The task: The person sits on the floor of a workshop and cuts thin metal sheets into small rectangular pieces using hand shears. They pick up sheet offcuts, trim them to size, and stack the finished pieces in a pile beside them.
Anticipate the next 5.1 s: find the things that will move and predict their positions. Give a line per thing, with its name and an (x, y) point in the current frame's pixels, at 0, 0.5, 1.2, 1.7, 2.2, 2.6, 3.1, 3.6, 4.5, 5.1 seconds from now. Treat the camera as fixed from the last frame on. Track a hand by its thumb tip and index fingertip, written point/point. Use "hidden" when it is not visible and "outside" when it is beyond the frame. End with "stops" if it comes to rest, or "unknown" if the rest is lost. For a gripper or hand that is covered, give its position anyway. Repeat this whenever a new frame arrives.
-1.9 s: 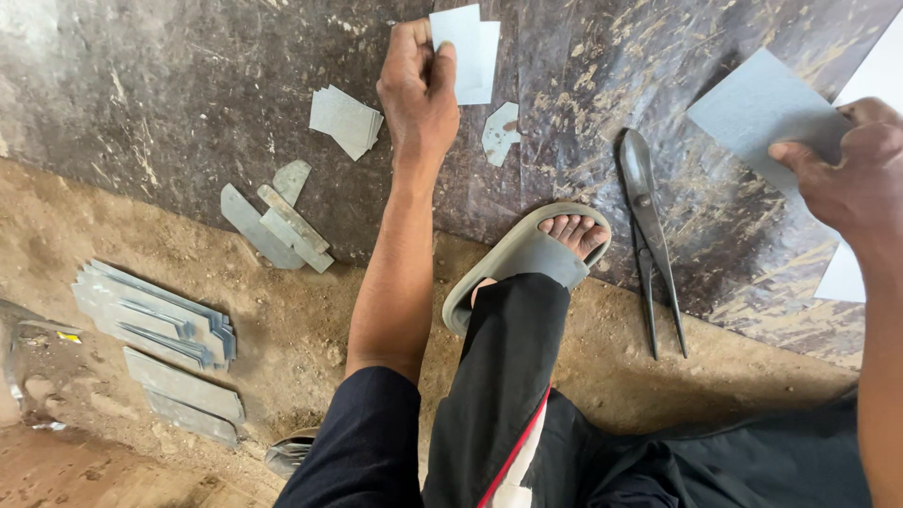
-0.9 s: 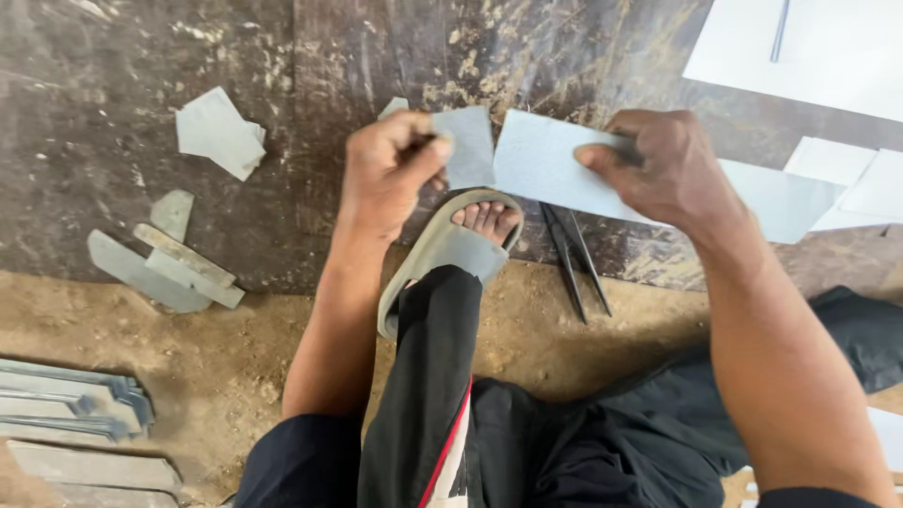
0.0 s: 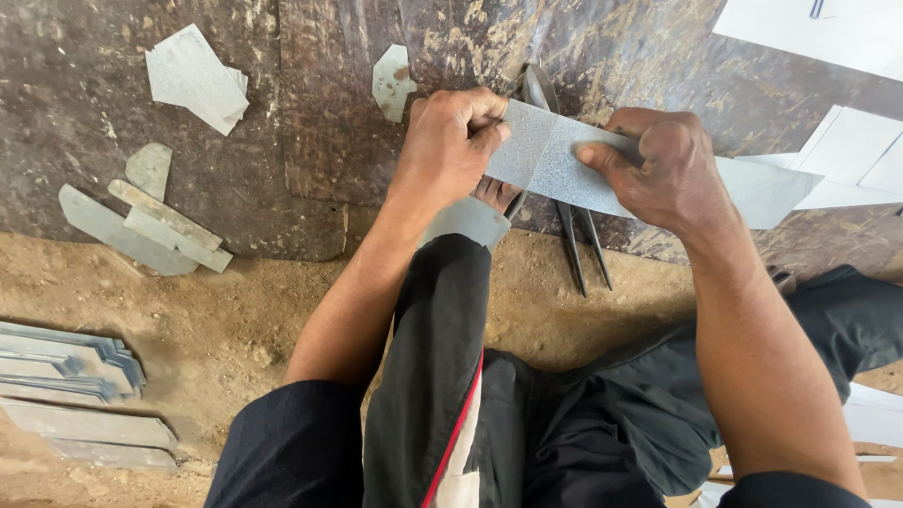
metal hand shears: (564, 205) (567, 178) (552, 171) (549, 174) (544, 180) (538, 176) (532, 160) (534, 151) (553, 180) (553, 180)
small rectangular metal template: (521, 144) (500, 80) (503, 61) (503, 61) (504, 71) (502, 71) (504, 83) (509, 99) (164, 84) (517, 128)
long metal strip with angled end: (656, 172) (632, 40) (608, 27) (604, 29) (624, 44) (631, 44) (640, 49) (656, 60) (701, 51) (657, 199)
small rectangular metal piece: hidden hidden hidden hidden hidden hidden hidden hidden (192, 75) (211, 76)
left hand: (505, 129)/(507, 114) (482, 75)/(473, 85) (487, 47)/(487, 56) (484, 51)/(485, 59) (489, 60)/(481, 72) (486, 60)/(485, 69) (486, 73)/(482, 83) (489, 88)/(490, 92) (132, 88)/(142, 93) (500, 114)/(497, 107)
right hand: (574, 152)/(601, 157) (587, 270)/(622, 256) (572, 281)/(580, 278) (567, 285)/(574, 309) (561, 281)/(544, 282) (550, 276)/(554, 292) (545, 260)/(546, 282) (549, 252)/(553, 277) (674, 87)/(714, 75) (640, 195)/(649, 178)

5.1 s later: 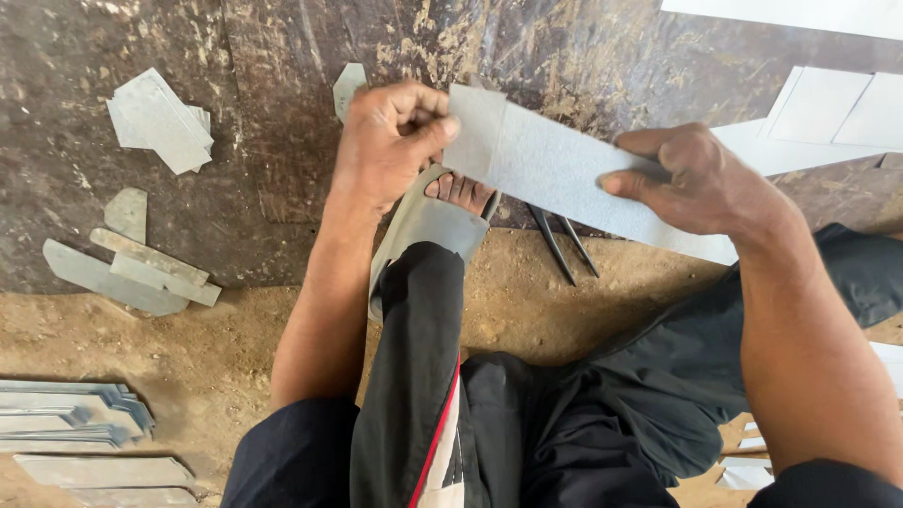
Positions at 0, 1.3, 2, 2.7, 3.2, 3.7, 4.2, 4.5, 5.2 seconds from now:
metal hand shears: (550, 229) (550, 229) (520, 169) (529, 179) (514, 167) (507, 154) (504, 141) (523, 178) (532, 199)
small rectangular metal template: (473, 133) (475, 98) (450, 61) (454, 66) (448, 74) (451, 78) (456, 90) (392, 84) (115, 118)
long metal strip with angled end: (621, 186) (649, 50) (522, 30) (523, 41) (523, 54) (546, 47) (548, 55) (553, 56) (556, 32)
small rectangular metal piece: hidden hidden hidden hidden hidden hidden hidden (401, 92) (155, 135)
left hand: (454, 122)/(450, 114) (456, 97)/(447, 104) (431, 57)/(426, 67) (436, 61)/(425, 73) (434, 66)/(424, 77) (433, 76)/(427, 82) (437, 89)/(431, 96) (371, 97)/(366, 90) (97, 133)/(104, 134)
right hand: (604, 184)/(613, 165) (579, 244)/(612, 221) (557, 260)/(573, 263) (554, 276)/(539, 276) (540, 264)/(538, 263) (537, 256)/(537, 260) (530, 243)/(530, 247) (557, 268)/(587, 272) (561, 67)/(601, 64)

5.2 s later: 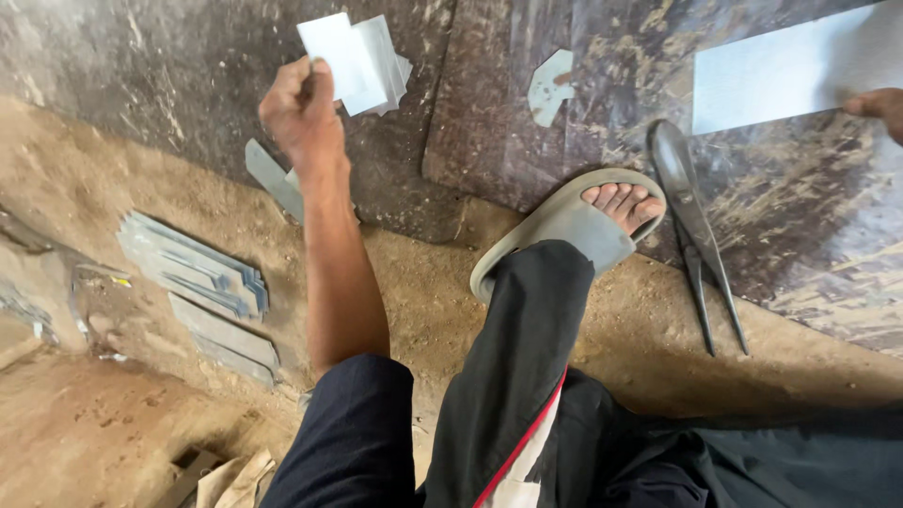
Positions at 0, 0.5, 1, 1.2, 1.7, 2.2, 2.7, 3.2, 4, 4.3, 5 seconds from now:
small rectangular metal template: (332, 51) (405, 86) (615, 187) (609, 190) (550, 175) (556, 169) (524, 138) (517, 129) stops
long metal strip with angled end: (825, 63) outside outside outside outside outside outside outside outside hidden hidden
long shiny metal strip: hidden hidden hidden hidden hidden hidden hidden hidden (701, 109) outside hidden
left hand: (317, 61)/(322, 63) (408, 100)/(400, 105) (640, 208)/(652, 199) (640, 209)/(649, 200) (573, 185)/(582, 176) (578, 176)/(588, 167) (552, 150)/(543, 103) (660, 122)/(671, 115) (642, 88)/(652, 83) outside (793, 184)/(821, 160)

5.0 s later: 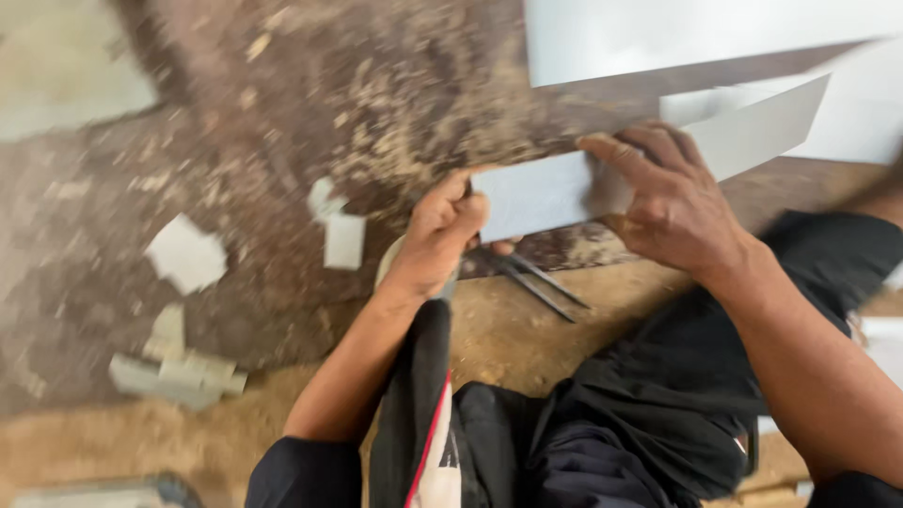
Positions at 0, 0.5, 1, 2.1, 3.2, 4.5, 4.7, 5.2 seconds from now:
small rectangular metal template: (344, 241) (344, 241) (344, 241) (344, 241) (284, 259) (418, 217) (417, 215) (429, 217)
long shiny metal strips: (656, 158) (415, 147) (403, 155) (347, 210) (332, 234) (370, 226) (361, 231) (314, 238)
small notched metal plate: (325, 199) (325, 199) (325, 199) (253, 216) (249, 348) stops
left hand: (479, 197)/(497, 174) (388, 188)/(388, 174) (386, 201)/(365, 190) (281, 211)/(238, 212) (272, 257)/(244, 259) (397, 214)/(389, 202) (397, 213)/(387, 200) (406, 212)/(399, 209)
right hand: (613, 214)/(586, 151) (471, 198)/(472, 176) (462, 196)/(462, 173) (491, 160)/(502, 152) (489, 169)/(501, 158) (474, 200)/(482, 187) (470, 199)/(481, 190) (474, 188)/(487, 181)

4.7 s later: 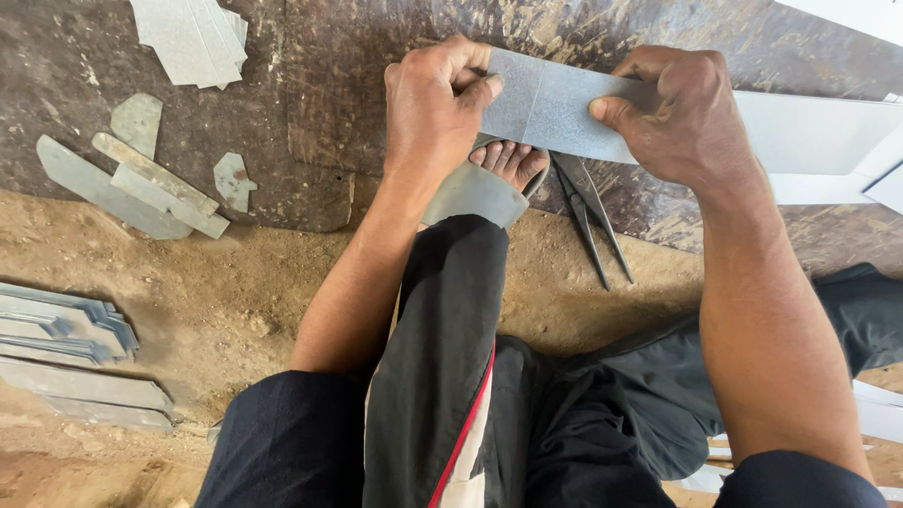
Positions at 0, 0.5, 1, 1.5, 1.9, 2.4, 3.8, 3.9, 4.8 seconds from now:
metal hand shears: (581, 200) (581, 200) (574, 170) (583, 181) (596, 166) (581, 134) (573, 96) (572, 80) (586, 96)
small rectangular metal template: (509, 96) (533, 106) (524, 31) (532, 29) (534, 25) outside (544, 16) (541, 9) (400, 46)
long shiny metal strips: (698, 124) (704, 109) (604, 15) (592, 18) (581, 19) outside outside outside outside
left hand: (495, 82)/(491, 58) (517, 88)/(511, 80) outside/(501, 24) outside/(498, 22) outside/(507, 9) outside (507, 2)/outside outside (362, 36)/(347, 32)
right hand: (596, 106)/(615, 99) (631, 96)/(653, 94) (588, 243)/(624, 219) (602, 275)/(607, 271) (591, 244)/(571, 244) (568, 207)/(564, 223) (556, 166)/(571, 198) (558, 163)/(574, 198) (611, 144)/(617, 129)

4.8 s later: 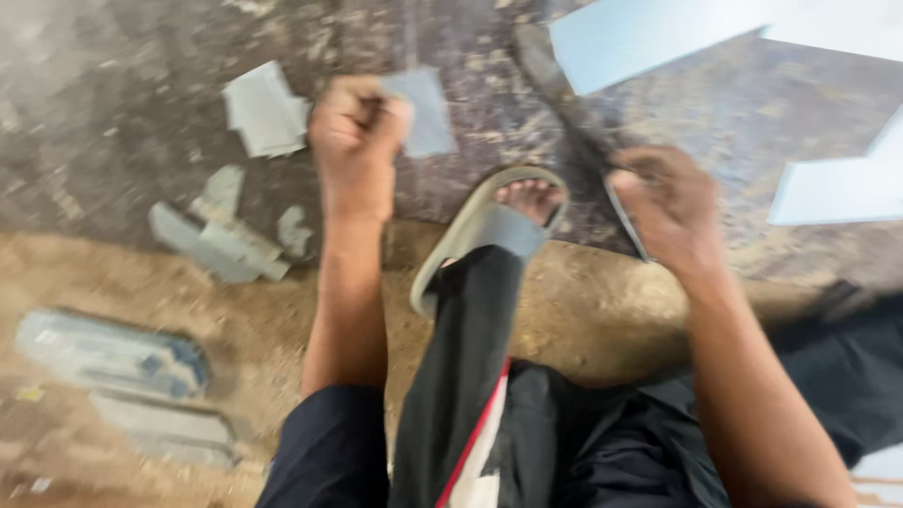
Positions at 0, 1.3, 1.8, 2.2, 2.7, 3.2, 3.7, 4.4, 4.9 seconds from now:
metal hand shears: (581, 138) (593, 167) stops
small rectangular metal template: (419, 113) (495, 124) (516, 120) (514, 122) (513, 119) (511, 115) (498, 131) (513, 120) (515, 120)
long shiny metal strips: (691, 25) (730, 65) (713, 75) (709, 82) (699, 85) (695, 87) (701, 83) (695, 85) (686, 98)
small rectangular metal piece: (425, 116) (266, 116) stops
left hand: (394, 108)/(382, 106) (493, 116)/(485, 115) (509, 110)/(496, 117) (507, 110)/(503, 116) (505, 109)/(501, 119) (503, 105)/(502, 112) (479, 123)/(478, 118) (496, 114)/(491, 110) (498, 113)/(483, 118)
right hand: (623, 179)/(629, 166) (690, 73)/(727, 49) (608, 144)/(640, 113) (607, 161)/(622, 123) (600, 157)/(614, 122) (590, 159)/(609, 138) (581, 158)/(593, 139) (585, 151)/(577, 104) (577, 148)/(603, 145)

